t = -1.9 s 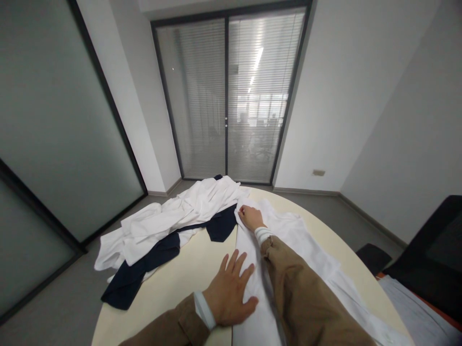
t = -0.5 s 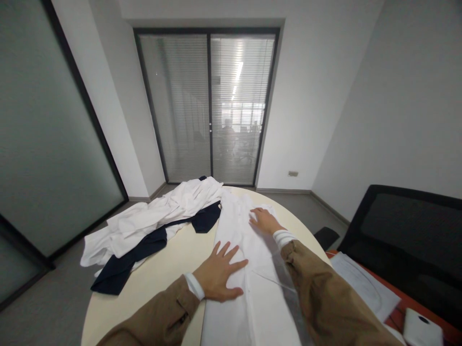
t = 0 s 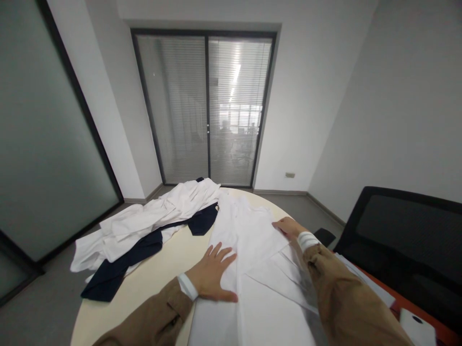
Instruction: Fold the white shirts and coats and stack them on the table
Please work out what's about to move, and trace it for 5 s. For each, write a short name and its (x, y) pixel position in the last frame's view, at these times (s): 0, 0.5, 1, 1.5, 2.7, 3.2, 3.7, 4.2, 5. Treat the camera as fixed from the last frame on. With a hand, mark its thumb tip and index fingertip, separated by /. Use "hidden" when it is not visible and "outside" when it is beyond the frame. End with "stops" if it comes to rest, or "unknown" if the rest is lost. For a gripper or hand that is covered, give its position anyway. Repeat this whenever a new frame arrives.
white button-up shirt: (253, 279) (252, 277) (250, 277) (242, 276) (233, 278) (233, 278) (233, 270) stops
left hand: (238, 306)/(237, 256) (238, 299)/(243, 261) (238, 299)/(241, 256) (237, 300)/(241, 258) (226, 287)/(233, 258) (225, 287)/(232, 258) (241, 318)/(247, 309) outside/(240, 344) outside
right hand: (273, 224)/(278, 231) (269, 225)/(270, 226) (263, 222)/(264, 214) (240, 223)/(243, 215) (240, 247)/(231, 232) (236, 238)/(234, 233) (235, 240)/(233, 232) (240, 236)/(240, 226) (249, 226)/(247, 222)

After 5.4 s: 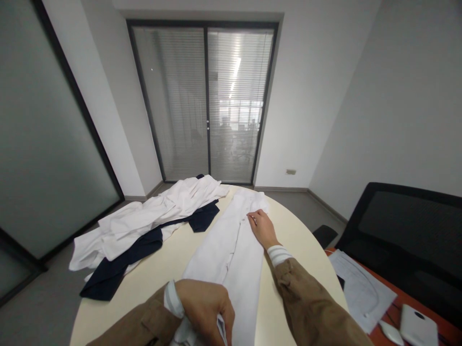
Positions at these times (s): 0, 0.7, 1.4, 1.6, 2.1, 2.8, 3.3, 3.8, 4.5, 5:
white button-up shirt: (230, 269) (229, 268) (227, 271) (228, 270) (238, 278) (239, 275) (236, 268) stops
left hand: outside outside outside (228, 299)/(231, 297) (210, 299)/(224, 287) (241, 300)/(250, 276) (241, 300)/(250, 273) (243, 286)/(248, 258) (243, 280)/(244, 254) (245, 266)/(242, 245)
right hand: (250, 217)/(247, 216) (246, 220)/(248, 223) (236, 228)/(240, 218) (230, 239)/(236, 223) (237, 262)/(235, 233) (262, 214)/(259, 212) (260, 207)/(259, 209) (249, 212)/(249, 207) (242, 217)/(242, 219) (245, 215)/(249, 206)

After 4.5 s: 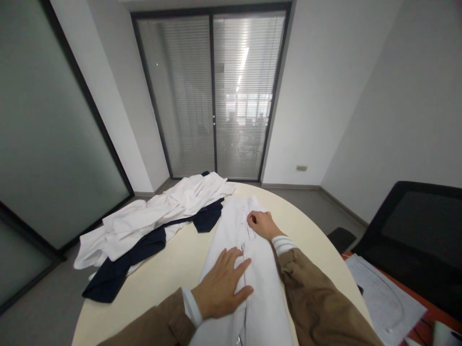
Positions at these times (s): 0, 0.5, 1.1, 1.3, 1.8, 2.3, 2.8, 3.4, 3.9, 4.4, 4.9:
white button-up shirt: (244, 277) (244, 277) (243, 278) (243, 278) (244, 275) (244, 284) (243, 293) (250, 291) (254, 289) (253, 278) (255, 282)
left hand: (250, 293)/(252, 262) (252, 276)/(249, 251) (218, 233)/(221, 227) (218, 231)/(222, 226) (230, 227)/(228, 214) (217, 222)/(219, 218) (224, 242)/(226, 237) (217, 249)/(219, 256) (225, 248)/(227, 236) (225, 248)/(235, 244) (220, 243)/(220, 264)
right hand: (249, 219)/(248, 220) (252, 216)/(257, 207) unknown

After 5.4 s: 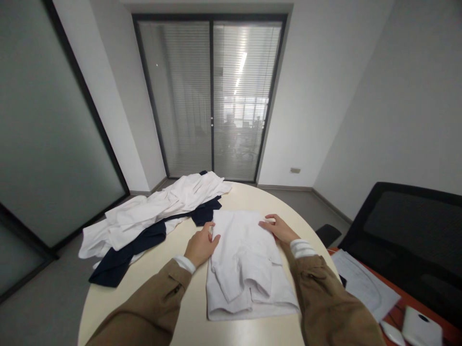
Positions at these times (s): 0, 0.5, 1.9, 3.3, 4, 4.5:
white button-up shirt: (247, 264) (242, 255) (240, 266) (235, 275) (235, 274) (233, 270)
left hand: (218, 236)/(216, 227) (216, 226)/(217, 223) (222, 243)/(223, 239) (210, 220)/(215, 214) (207, 222)/(208, 223) (206, 214)/(205, 211)
right hand: (259, 223)/(263, 218) (256, 222)/(258, 213) (262, 251)/(249, 237) (255, 220)/(258, 220) (257, 220)/(258, 218) (253, 218)/(253, 212)

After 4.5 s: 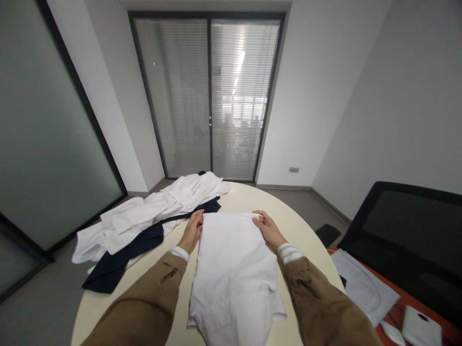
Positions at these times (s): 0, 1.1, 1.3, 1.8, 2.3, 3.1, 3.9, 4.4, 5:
white button-up shirt: (233, 274) (239, 256) (239, 247) (240, 246) (239, 243) (239, 239) stops
left hand: (205, 215)/(204, 213) (219, 245)/(216, 225) (222, 248)/(222, 225) (223, 258)/(226, 238) (220, 258)/(226, 240) (222, 250)/(222, 231) (215, 262)/(218, 255) (218, 263)/(212, 263) (219, 259)/(218, 262)
right hand: (253, 219)/(253, 213) (255, 237)/(253, 225) (255, 231)/(254, 223) (261, 240)/(255, 223) (262, 250)/(252, 226) (264, 254)/(259, 236) (269, 266)/(261, 255) (268, 264)/(260, 258) (239, 254)/(237, 229)

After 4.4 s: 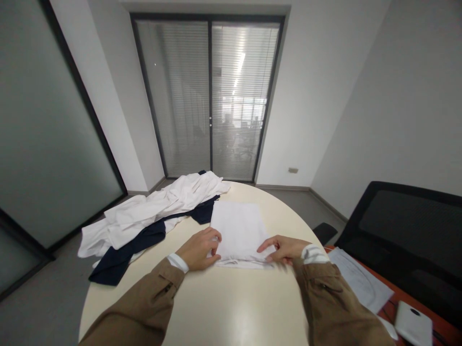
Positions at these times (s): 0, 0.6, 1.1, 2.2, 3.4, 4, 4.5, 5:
white button-up shirt: (239, 234) (239, 234) (239, 235) (238, 253) (236, 246) (236, 242) (236, 236) (237, 240)
left hand: (219, 257)/(214, 257) (220, 253)/(219, 257) (233, 250)/(236, 232) (226, 238)/(226, 223) (220, 225)/(218, 219) (217, 229)/(218, 220) (215, 226)/(216, 219) (212, 220)/(212, 218)
right hand: (267, 257)/(259, 253) (239, 248)/(237, 226) (238, 253)/(237, 229) (243, 229)/(242, 221) (256, 220)/(256, 209) (253, 228)/(250, 221) (254, 230)/(251, 222) (255, 226)/(257, 221)

